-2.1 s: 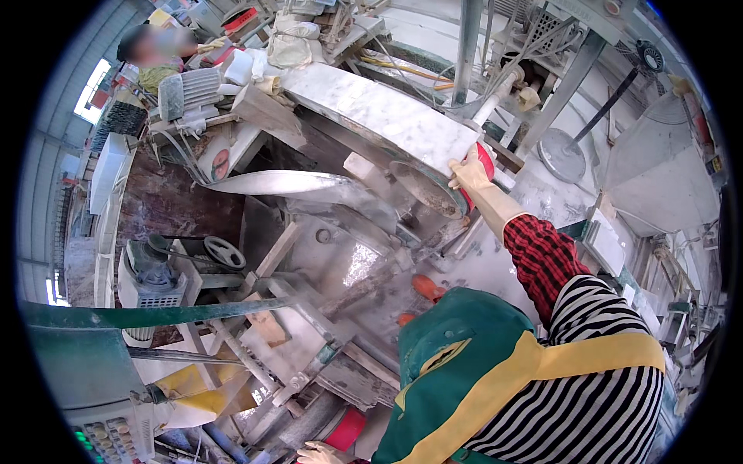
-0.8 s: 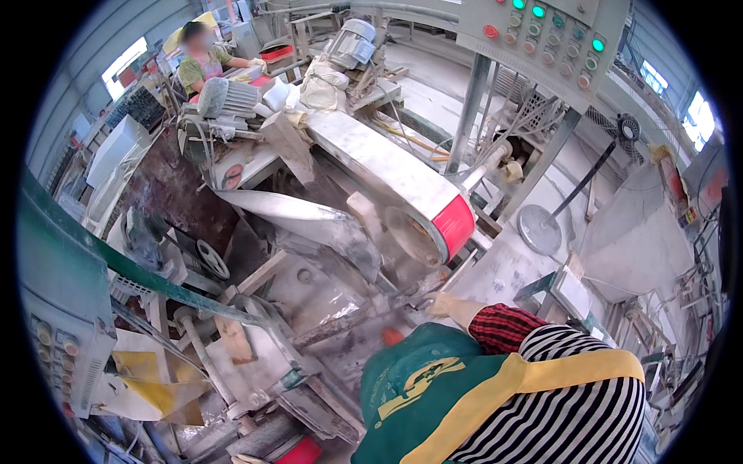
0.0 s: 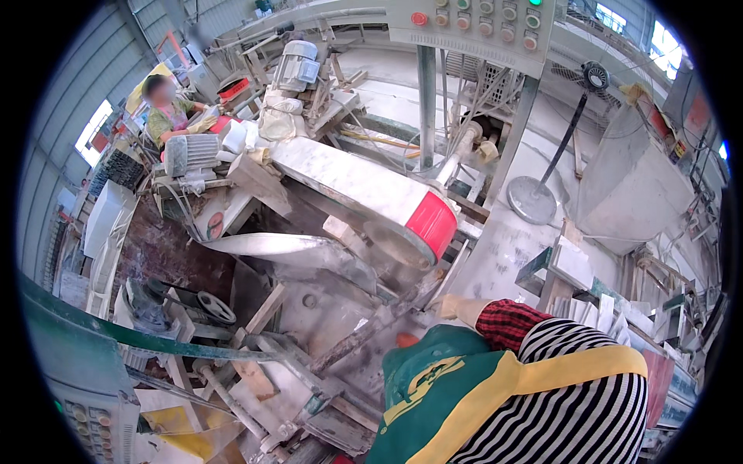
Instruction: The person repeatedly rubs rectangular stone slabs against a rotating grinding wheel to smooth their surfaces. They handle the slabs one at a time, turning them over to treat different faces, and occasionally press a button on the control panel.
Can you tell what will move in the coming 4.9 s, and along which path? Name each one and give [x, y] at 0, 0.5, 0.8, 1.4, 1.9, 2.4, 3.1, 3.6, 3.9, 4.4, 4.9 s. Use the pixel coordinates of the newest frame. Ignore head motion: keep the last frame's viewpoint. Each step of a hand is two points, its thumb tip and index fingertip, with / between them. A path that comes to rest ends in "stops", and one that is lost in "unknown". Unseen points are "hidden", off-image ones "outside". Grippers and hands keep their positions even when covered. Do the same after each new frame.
white rectangular stone slab: hidden hidden hidden hidden outside [321, 321] [417, 208] [419, 204] [419, 204] [403, 200] [403, 200]
left hand: outside outside outside outside outside [358, 353]/[327, 331] [301, 448]/[288, 444] [291, 429]/[279, 425] [298, 455]/[286, 448] outside outside
right hand: [438, 314]/[430, 311] [433, 316]/[422, 309] [437, 319]/[431, 311] [418, 317]/[409, 306] [415, 336]/[406, 328] [340, 351]/[320, 323] [412, 226]/[426, 205] [409, 223]/[435, 206] [411, 222]/[423, 208] [448, 298]/[442, 293] [416, 322]/[409, 313]

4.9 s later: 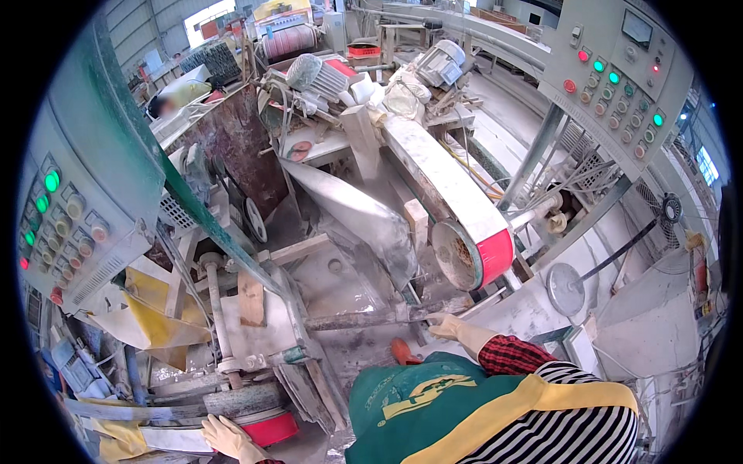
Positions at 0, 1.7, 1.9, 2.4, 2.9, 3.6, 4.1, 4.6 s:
white rectangular stone slab: hidden [202, 443] [202, 443] [202, 443] [202, 443] [216, 438] [305, 349] [479, 234]
left hand: [221, 422]/[210, 421] [237, 420]/[221, 421] [239, 420]/[223, 421] [244, 419]/[227, 420] [249, 419]/[230, 419] [227, 424]/[209, 431] [326, 363]/[294, 341] [271, 363]/[252, 345]
right hand: [428, 331]/[425, 321] [442, 334]/[437, 324] [441, 335]/[436, 325] [441, 337]/[436, 327] [440, 338]/[435, 327] [428, 331]/[422, 320] [375, 320]/[368, 308] [463, 255]/[480, 237]

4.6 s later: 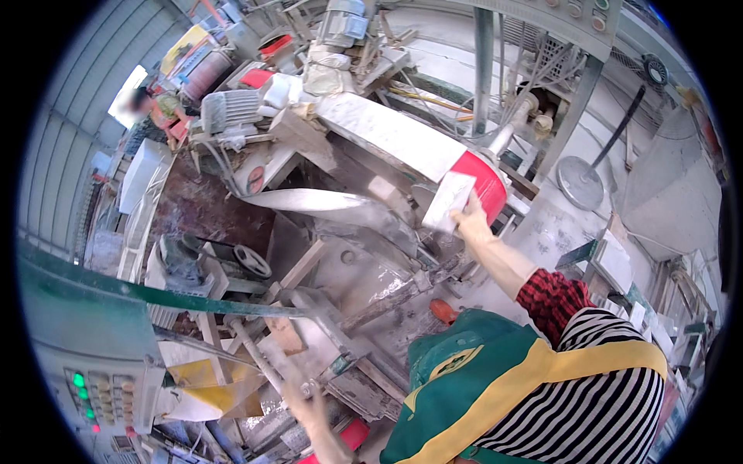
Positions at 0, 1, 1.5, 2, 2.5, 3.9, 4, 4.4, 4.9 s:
white rectangular stone slab: [448, 201] [466, 174] [451, 168] stops
white rectangular stone slab: hidden hidden hidden hidden hidden [355, 327] [360, 327] [371, 348] [452, 203]
left hand: [316, 387]/[294, 379] [317, 442]/[305, 453] [277, 454]/outside [287, 461]/outside [331, 439]/[311, 444] [356, 344]/[363, 334] [359, 345]/[366, 336] [335, 329]/[349, 333] [297, 403]/[296, 402]
right hand: [451, 214]/[461, 186] [459, 177]/[475, 169] [467, 255]/[463, 237] [460, 281]/[451, 269] [421, 318]/[412, 308] [375, 336]/[358, 312] [378, 337]/[361, 315] [386, 350]/[368, 338] [443, 224]/[447, 199]

